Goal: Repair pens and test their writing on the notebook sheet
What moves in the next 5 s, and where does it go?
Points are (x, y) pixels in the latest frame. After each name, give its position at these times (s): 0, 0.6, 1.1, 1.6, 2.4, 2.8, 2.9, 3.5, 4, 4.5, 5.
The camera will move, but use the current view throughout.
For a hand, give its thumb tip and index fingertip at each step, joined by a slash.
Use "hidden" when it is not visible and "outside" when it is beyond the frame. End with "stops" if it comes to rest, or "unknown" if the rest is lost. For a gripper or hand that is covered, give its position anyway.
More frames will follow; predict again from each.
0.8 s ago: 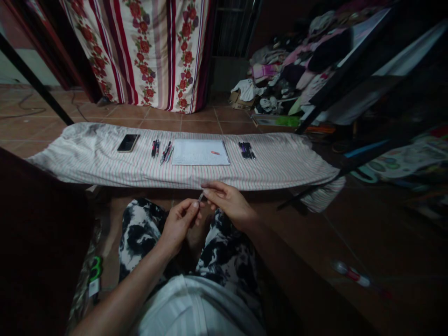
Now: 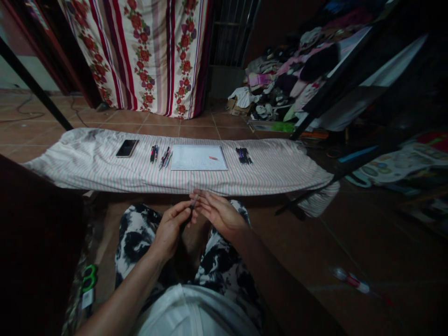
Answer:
black pen barrel: (190, 207) (194, 208) (195, 207) (197, 204) (196, 206) (194, 207) (194, 207) (191, 209) (187, 213) (185, 219) (187, 220)
pen ink refill: (195, 201) (197, 201) (199, 199) (201, 196) (202, 194) (203, 192) (205, 191) (210, 186) (216, 189) (222, 188) (223, 191)
left hand: (193, 209)/(197, 204) (198, 210)/(198, 205) (197, 210)/(198, 204) (200, 207)/(200, 201) (198, 209)/(197, 203) (197, 210)/(196, 204) (197, 210)/(197, 204) (196, 212)/(195, 205) (190, 215)/(192, 207) (187, 220)/(192, 216) (188, 223)/(192, 216)
right hand: (206, 191)/(196, 194) (197, 200)/(197, 198) (200, 196)/(198, 195) (202, 193)/(201, 191) (203, 188)/(203, 187) (207, 185)/(206, 183) (208, 184)/(207, 182) (216, 179)/(216, 177) (221, 184)/(220, 181) (226, 183)/(224, 181) (228, 184)/(225, 182)

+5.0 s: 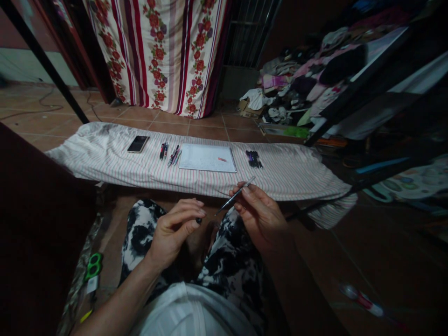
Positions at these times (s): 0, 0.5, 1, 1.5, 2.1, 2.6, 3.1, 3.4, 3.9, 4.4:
black pen barrel: (198, 220) (199, 223) (192, 218) (192, 206) (199, 212) (201, 214) stops
pen ink refill: (237, 194) (237, 194) (238, 194) (241, 190) (228, 192) (222, 197) (219, 199) stops
left hand: (199, 223)/(204, 217) (201, 224)/(206, 219) (194, 220)/(197, 214) (193, 209)/(198, 202) (200, 216)/(207, 208) (201, 217)/(208, 209) (202, 218)/(208, 210) (203, 217)/(209, 210) stops
right hand: (243, 188)/(239, 185) (243, 188)/(239, 186) (243, 188)/(240, 186) (244, 186)/(241, 183) (231, 189)/(230, 186) (226, 192)/(225, 189) (221, 195)/(221, 192) (220, 196)/(220, 194) (217, 201)/(215, 198) (216, 202)/(213, 199)

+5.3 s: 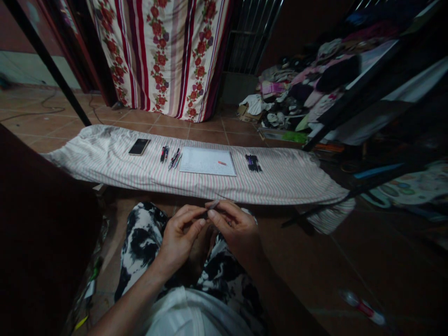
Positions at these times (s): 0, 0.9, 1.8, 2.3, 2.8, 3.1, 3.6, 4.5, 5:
black pen barrel: (204, 216) (203, 215) (204, 216) (201, 221) (204, 223) (206, 228) (206, 224) (203, 230) (199, 228)
left hand: (205, 220)/(211, 212) (205, 219)/(210, 212) (206, 220)/(211, 212) (209, 214)/(209, 204) (212, 214)/(211, 205) (215, 217)/(213, 208) (215, 213)/(213, 204) (209, 219)/(212, 207) (206, 217)/(209, 205)
right hand: (211, 212)/(207, 207) (216, 210)/(210, 197) (215, 212)/(204, 207) (213, 208)/(203, 199) (219, 207)/(203, 201) (222, 210)/(204, 203) (217, 207)/(207, 201) (216, 206)/(205, 200) (213, 204)/(201, 196)

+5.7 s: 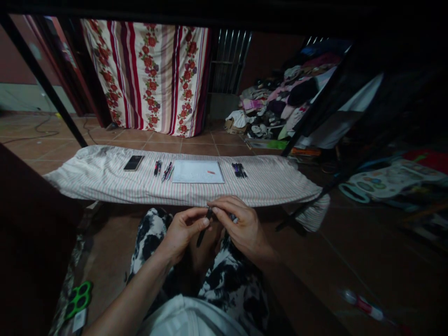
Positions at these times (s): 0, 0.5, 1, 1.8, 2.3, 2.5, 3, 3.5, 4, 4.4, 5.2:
black pen barrel: (204, 230) (196, 224) (192, 222) (196, 213) (197, 213) (197, 213) (195, 210) (189, 203) (189, 200) stops
left hand: (211, 221)/(213, 211) (205, 218)/(206, 210) (201, 217)/(200, 206) (201, 216)/(201, 215) (202, 216)/(201, 216) (202, 217)/(200, 216) (200, 213)/(197, 212) (197, 195)/(193, 196) (196, 187)/(193, 188) (196, 187)/(194, 186) (197, 191)/(195, 192)
right hand: (216, 208)/(207, 206) (208, 205)/(200, 206) (204, 203)/(199, 204) (203, 206)/(207, 209) (203, 202)/(209, 209) (203, 203)/(209, 211) (196, 199)/(209, 209) (183, 180)/(201, 191) (180, 169)/(193, 180) (180, 171)/(188, 176) (192, 178)/(191, 181)

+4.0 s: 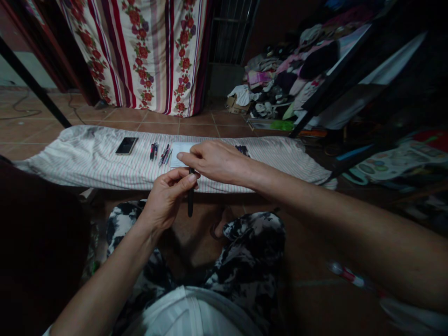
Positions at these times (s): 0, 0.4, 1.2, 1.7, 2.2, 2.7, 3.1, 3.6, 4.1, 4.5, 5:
black pen barrel: (190, 193) (190, 193) (190, 193) (192, 196) (193, 198) (195, 206) (195, 203) (196, 197) (196, 189) (194, 192) (196, 195)
left hand: (199, 177)/(195, 179) (199, 178)/(196, 176) (200, 182)/(197, 183) (204, 186)/(199, 187) (202, 190)/(197, 190) (203, 198)/(203, 197) (203, 195)/(204, 194) (201, 191)/(202, 189) (199, 189)/(201, 190) (197, 190)/(199, 195) (201, 189)/(203, 192)
right hand: (178, 154)/(195, 167) (177, 158)/(188, 163) (194, 166)/(193, 169) (194, 169)/(206, 173) (190, 173)/(208, 179) (194, 181)/(207, 190) (199, 173)/(209, 186) (218, 170)/(214, 170) (216, 157)/(213, 156) (215, 157)/(213, 157) (214, 152)/(213, 154)

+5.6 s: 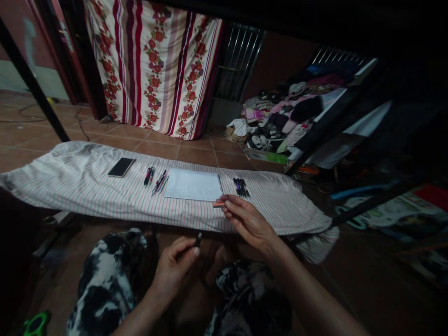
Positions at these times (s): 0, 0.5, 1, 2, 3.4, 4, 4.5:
black pen barrel: (195, 248) (188, 261) (182, 274) (183, 261) (183, 269) (183, 266) (186, 264)
small orange pen cap: (219, 204) (217, 225) (207, 232) (196, 236) (193, 236) stops
left hand: (200, 248)/(203, 245) (196, 260)/(199, 249) (189, 258)/(185, 227) (189, 256)/(192, 234) (192, 254)/(192, 233) (191, 256)/(193, 236) (193, 259)/(196, 239)
right hand: (224, 203)/(221, 199) (220, 217)/(216, 210) (208, 221)/(205, 214) (199, 225)/(196, 215) (198, 232)/(191, 222) (196, 232)/(189, 222) (196, 235)/(190, 226)

